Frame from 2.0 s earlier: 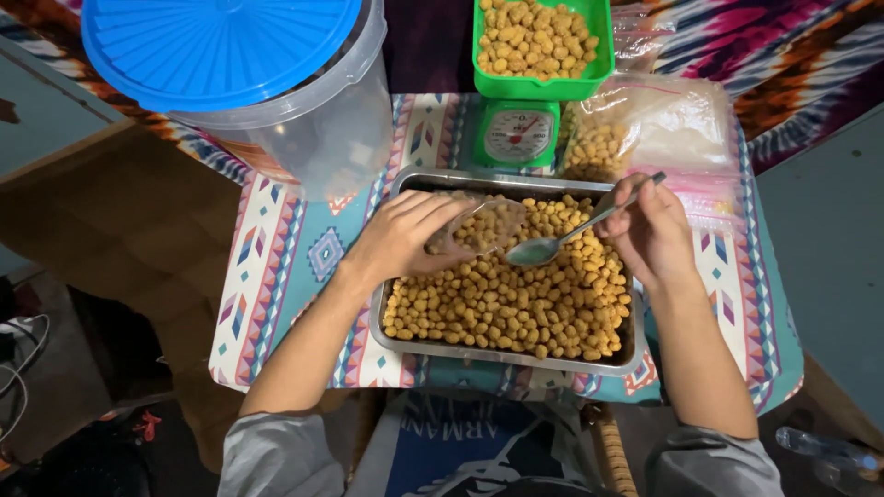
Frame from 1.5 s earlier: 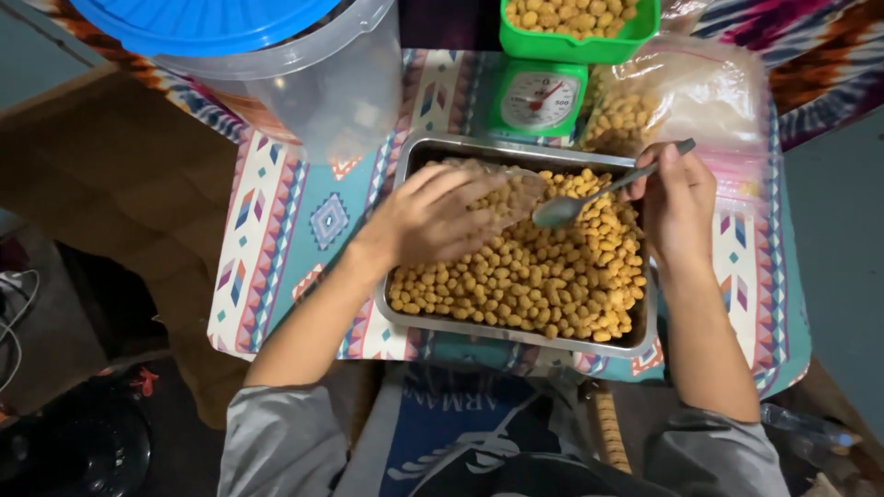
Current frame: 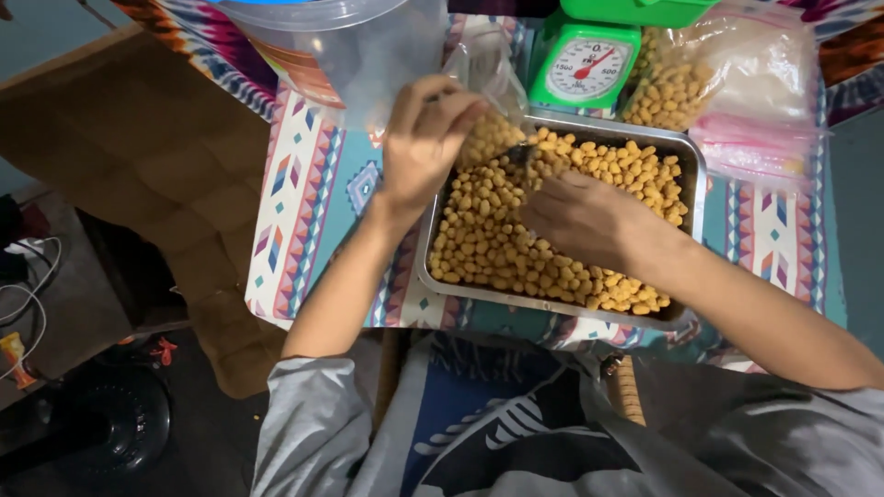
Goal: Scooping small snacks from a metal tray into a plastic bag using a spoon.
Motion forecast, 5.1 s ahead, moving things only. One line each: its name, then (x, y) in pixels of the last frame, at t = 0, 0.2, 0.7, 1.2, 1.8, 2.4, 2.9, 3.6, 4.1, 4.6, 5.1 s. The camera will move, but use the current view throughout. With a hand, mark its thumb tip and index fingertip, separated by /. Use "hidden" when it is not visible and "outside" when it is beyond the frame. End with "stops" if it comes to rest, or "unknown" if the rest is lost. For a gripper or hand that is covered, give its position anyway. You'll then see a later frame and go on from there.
metal spoon: (529, 171) (533, 183) (517, 171) (581, 178) (619, 173) (659, 158) (584, 168) (687, 105) (571, 177) (589, 148) (600, 159)
small clear plastic bag of snacks: (486, 104) (484, 99) (468, 93) (497, 83) (528, 95) (530, 143) (541, 147) (527, 121) (530, 150) (524, 130) (544, 164)
left hand: (483, 112)/(474, 96) (463, 108)/(458, 88) (461, 107)/(453, 90) (502, 123)/(493, 109) (537, 126)/(519, 110) (513, 186)/(522, 192) (543, 183)/(527, 194) (492, 103)/(487, 45) (495, 138)/(495, 130) (521, 181)/(504, 78) (545, 200)/(548, 119)
right hand: (565, 216)/(528, 210) (562, 207)/(527, 204) (534, 215)/(494, 207) (588, 228)/(583, 204) (640, 200)/(631, 187) (729, 178)/(691, 172) (609, 188)/(582, 184) (769, 73)/(720, 89) (581, 199)/(567, 192) (615, 165)/(608, 157) (636, 170)/(621, 164)

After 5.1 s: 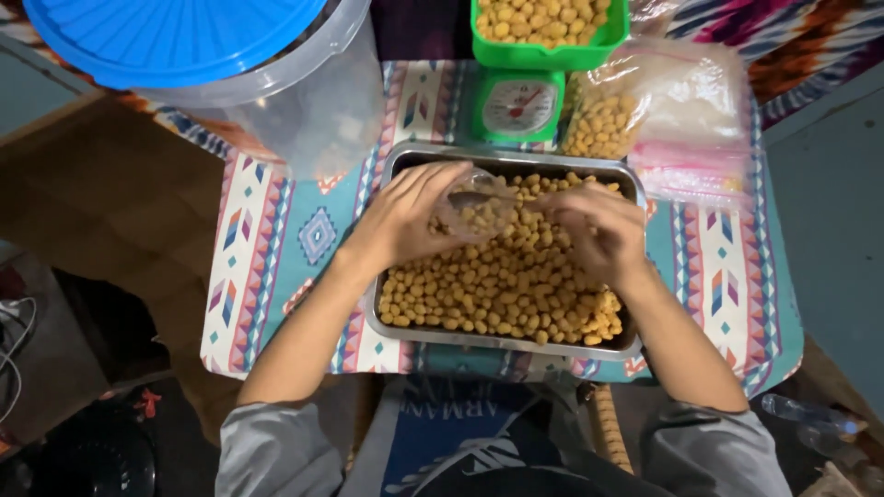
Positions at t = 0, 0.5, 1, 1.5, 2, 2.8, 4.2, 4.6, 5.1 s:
metal spoon: (519, 202) (590, 173) (558, 190) (564, 203) (573, 196) (578, 191) (562, 184) (547, 194) (551, 199)
left hand: (480, 241)/(468, 165) (478, 242)/(474, 170) (470, 233)/(466, 164) (467, 239)/(464, 167) (477, 240)/(466, 168) (462, 236)/(446, 142) (447, 222)/(446, 163) stops
right hand: (553, 211)/(541, 204) (644, 140)/(611, 151) (583, 159)/(563, 172) (612, 158)/(587, 169) (629, 146)/(600, 158) (623, 144)/(597, 157) (601, 150)/(574, 163) (578, 160)/(557, 175) (583, 154)/(559, 170)

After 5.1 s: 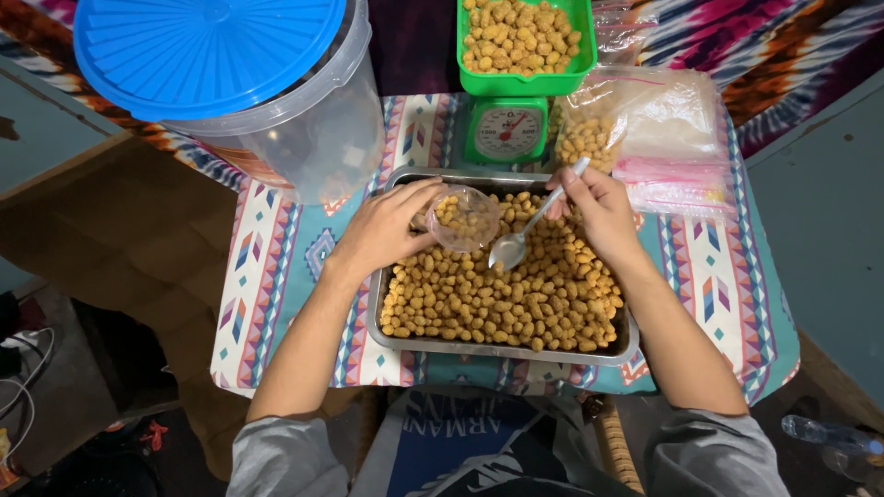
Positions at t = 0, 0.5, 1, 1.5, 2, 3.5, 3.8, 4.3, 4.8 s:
right hand: (565, 170)/(545, 186) (559, 180)/(543, 191) (577, 181)/(558, 190) (589, 184)/(568, 196) (580, 168)/(559, 183) (585, 169)/(561, 182) (584, 172)/(562, 185) (590, 178)/(568, 190) (573, 164)/(555, 181)

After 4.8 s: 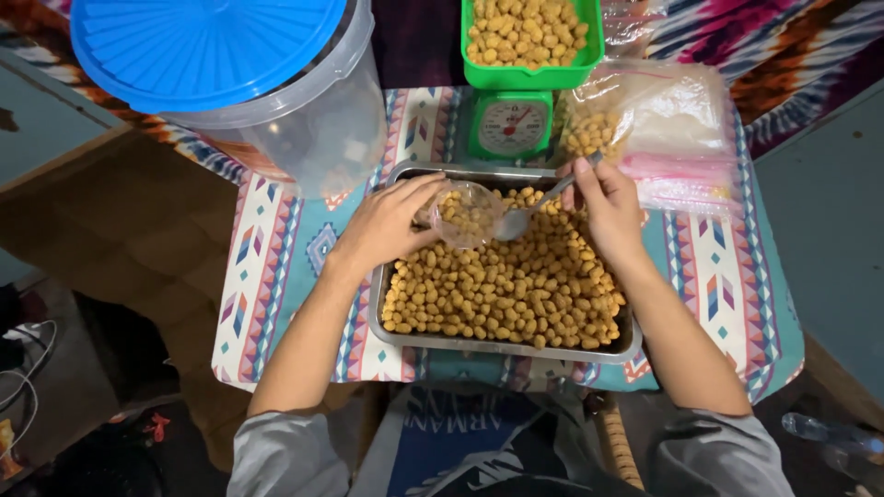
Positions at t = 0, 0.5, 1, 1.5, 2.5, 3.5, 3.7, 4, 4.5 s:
metal spoon: (547, 199) (525, 206) (529, 216) (543, 226) (541, 206) (539, 218) (545, 220) (542, 209) (563, 210)
right hand: (579, 160)/(561, 177) (551, 187)/(534, 202) (557, 181)/(537, 198) (573, 175)/(551, 193) (566, 171)/(548, 191) (579, 168)/(555, 184) (585, 169)/(562, 184) (594, 174)/(572, 187) (608, 159)/(589, 175)

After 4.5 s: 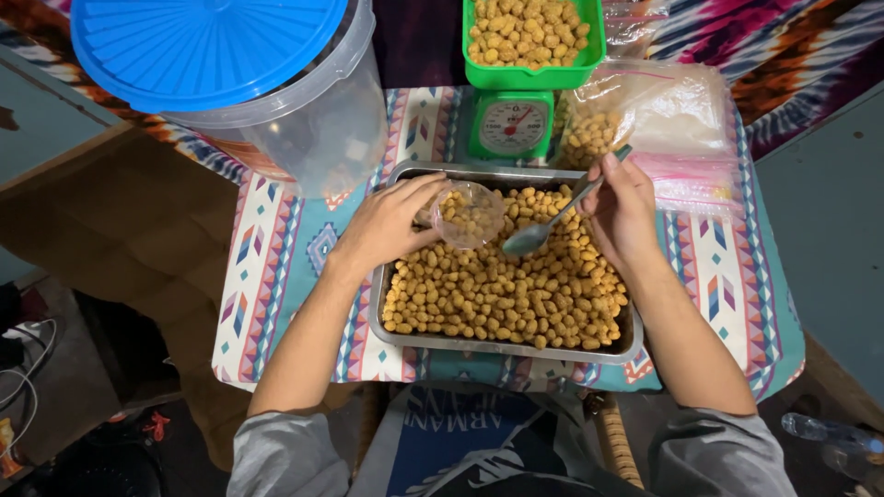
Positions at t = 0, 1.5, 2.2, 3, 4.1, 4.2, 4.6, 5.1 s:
metal spoon: (565, 210) (535, 206) (545, 223) (569, 200) (529, 214) (531, 215) (537, 213) (550, 220)
right hand: (610, 159)/(590, 175) (563, 174)/(544, 193) (586, 169)/(562, 188) (618, 151)/(590, 170) (553, 183)/(535, 201) (558, 177)/(538, 196) (575, 170)/(550, 187) (591, 169)/(565, 186)

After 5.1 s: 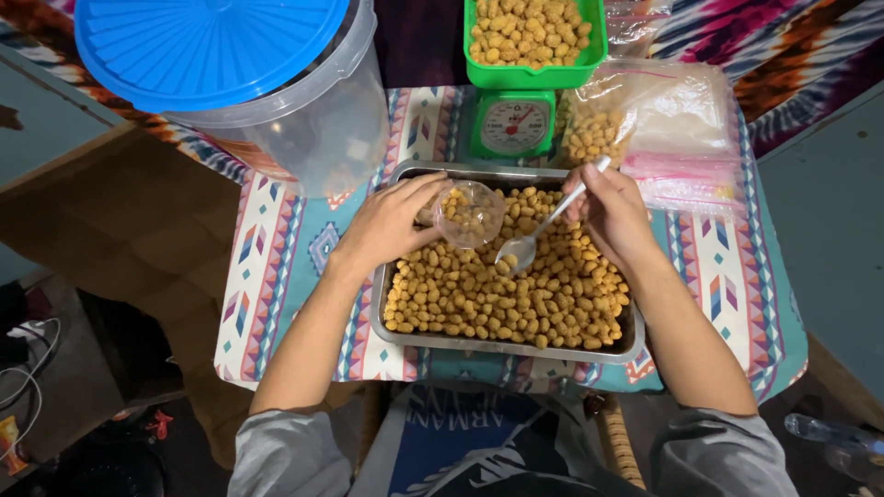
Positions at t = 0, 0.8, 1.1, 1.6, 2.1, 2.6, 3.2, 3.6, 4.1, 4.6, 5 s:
metal spoon: (551, 218) (568, 203) (550, 189) (531, 212) (536, 215) (547, 216) (538, 214) (534, 207) (533, 208) (547, 193) (527, 195)
right hand: (592, 167)/(566, 184) (616, 152)/(589, 172) (589, 156)/(566, 174) (555, 175)/(541, 201) (574, 166)/(551, 185) (582, 163)/(557, 184) (570, 170)/(548, 194) (563, 175)/(542, 195) (563, 174)/(543, 195) (584, 162)/(562, 184) (561, 176)/(542, 190)

